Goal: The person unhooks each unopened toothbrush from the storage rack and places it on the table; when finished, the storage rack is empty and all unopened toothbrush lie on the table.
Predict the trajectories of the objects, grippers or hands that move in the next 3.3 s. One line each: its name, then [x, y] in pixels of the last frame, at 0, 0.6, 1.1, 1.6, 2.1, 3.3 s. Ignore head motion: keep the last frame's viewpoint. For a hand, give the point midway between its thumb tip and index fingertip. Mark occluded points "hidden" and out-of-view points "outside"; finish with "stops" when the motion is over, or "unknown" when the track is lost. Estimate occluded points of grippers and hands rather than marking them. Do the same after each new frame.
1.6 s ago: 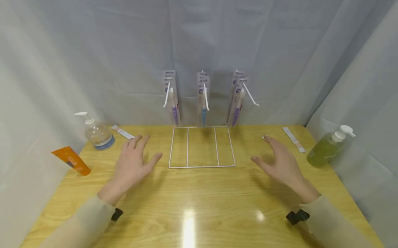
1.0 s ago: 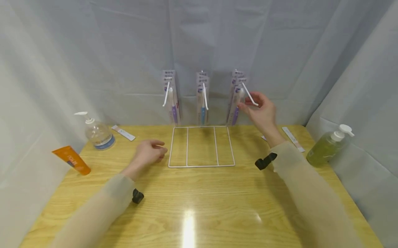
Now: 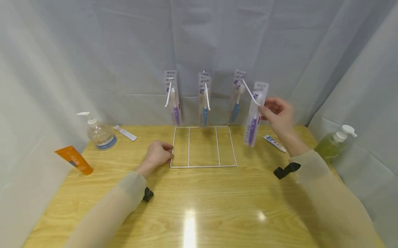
packaged purple toothbrush: [256, 114] [266, 192] [264, 201] stops
packaged blue toothbrush: [238, 99] [238, 99] [238, 99] [238, 99] [238, 99] [252, 102]
right hand: [253, 107] [255, 171] [255, 179] [255, 179] [242, 120] [249, 98]

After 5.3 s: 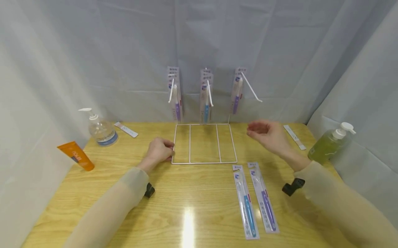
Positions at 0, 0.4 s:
right hand: [240, 130] [235, 93]

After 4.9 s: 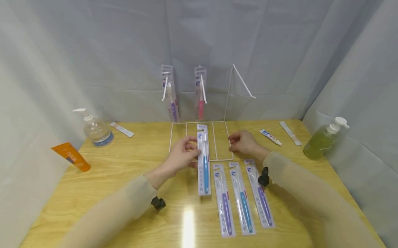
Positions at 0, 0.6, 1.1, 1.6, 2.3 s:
packaged blue toothbrush: [204, 160] [203, 198] stops
left hand: [196, 146] [196, 180] [188, 167] [191, 104] [199, 99]

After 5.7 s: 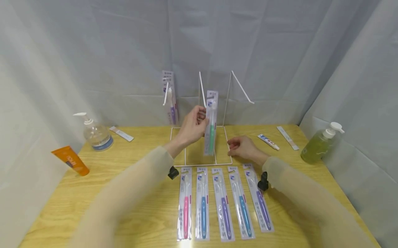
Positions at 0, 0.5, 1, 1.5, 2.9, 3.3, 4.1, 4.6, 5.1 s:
packaged green toothbrush: [211, 123] [177, 175] [168, 203] stops
packaged purple toothbrush: [171, 101] [171, 101] [171, 101] [171, 101] [177, 122] [158, 155] [150, 204] stops
left hand: [203, 117] [173, 159] [165, 184] [161, 171] [171, 120] [153, 144] [148, 186] [143, 168] [161, 106]

